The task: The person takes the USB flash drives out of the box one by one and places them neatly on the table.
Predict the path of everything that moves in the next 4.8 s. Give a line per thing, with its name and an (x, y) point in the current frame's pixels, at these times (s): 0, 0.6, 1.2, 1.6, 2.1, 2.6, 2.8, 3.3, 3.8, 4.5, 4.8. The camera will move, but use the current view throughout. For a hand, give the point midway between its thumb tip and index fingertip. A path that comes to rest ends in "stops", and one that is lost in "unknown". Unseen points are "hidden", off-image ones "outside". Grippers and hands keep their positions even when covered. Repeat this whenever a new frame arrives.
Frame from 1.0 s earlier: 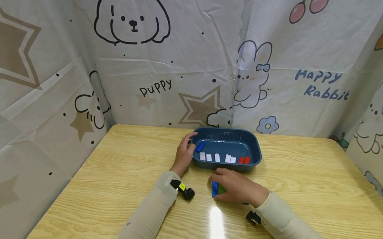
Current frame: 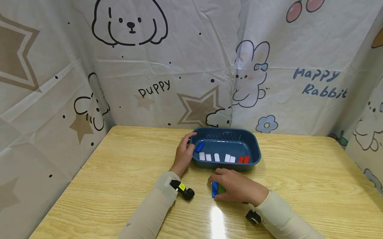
right hand: (208, 189) (207, 189) (206, 188) (206, 187) (203, 170) (202, 153) (202, 149) (199, 144) (197, 145) (196, 147) (196, 149)

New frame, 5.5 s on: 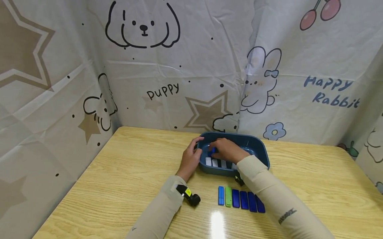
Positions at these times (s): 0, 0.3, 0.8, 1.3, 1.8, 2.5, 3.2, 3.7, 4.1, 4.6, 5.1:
rounded blue USB flash drive: (212, 151) (213, 151) (214, 147) (216, 150) (220, 158) (221, 172) (216, 183) (214, 185) (213, 189) (213, 193) (213, 194)
right hand: (206, 152) (206, 152) (205, 150) (208, 152) (213, 160) (214, 174) (209, 184) (207, 185) (207, 189) (207, 193) (207, 194)

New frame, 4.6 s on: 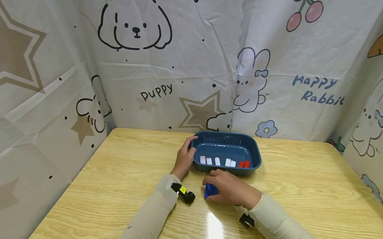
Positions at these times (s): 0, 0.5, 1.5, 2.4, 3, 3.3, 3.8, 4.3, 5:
right hand: (201, 191) (202, 191) (202, 192) (224, 165) (238, 158) (237, 159) (239, 162) (238, 162) (240, 157)

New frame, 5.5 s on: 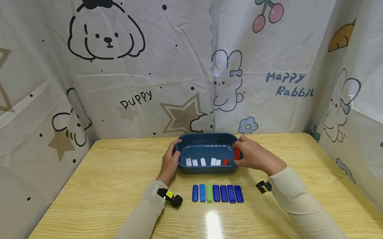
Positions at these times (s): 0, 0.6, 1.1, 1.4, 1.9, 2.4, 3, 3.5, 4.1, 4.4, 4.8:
red USB flash drive: (237, 154) (243, 180) (244, 197) (245, 203) (246, 215) stops
right hand: (228, 155) (233, 179) (234, 194) (236, 201) (238, 213) (238, 213) (238, 210) (238, 209) (237, 197) (234, 183) (227, 165)

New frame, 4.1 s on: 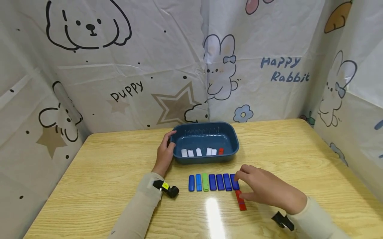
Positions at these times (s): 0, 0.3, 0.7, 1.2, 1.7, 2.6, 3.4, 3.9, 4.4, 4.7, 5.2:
red USB flash drive: (221, 151) (221, 151) (221, 151) (221, 151) (221, 151) (220, 149) (221, 145) (225, 142) (228, 159) (230, 173) (231, 190)
right hand: (232, 187) (228, 174) (222, 156) (217, 148) (214, 150) (214, 151) (215, 147) (218, 144) (220, 159) (223, 173) (224, 187)

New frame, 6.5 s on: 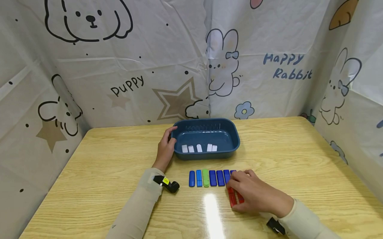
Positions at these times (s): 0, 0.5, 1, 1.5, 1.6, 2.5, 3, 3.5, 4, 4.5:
right hand: (225, 196) (225, 196) (225, 196) (222, 190) (221, 186) (212, 150) (210, 145) stops

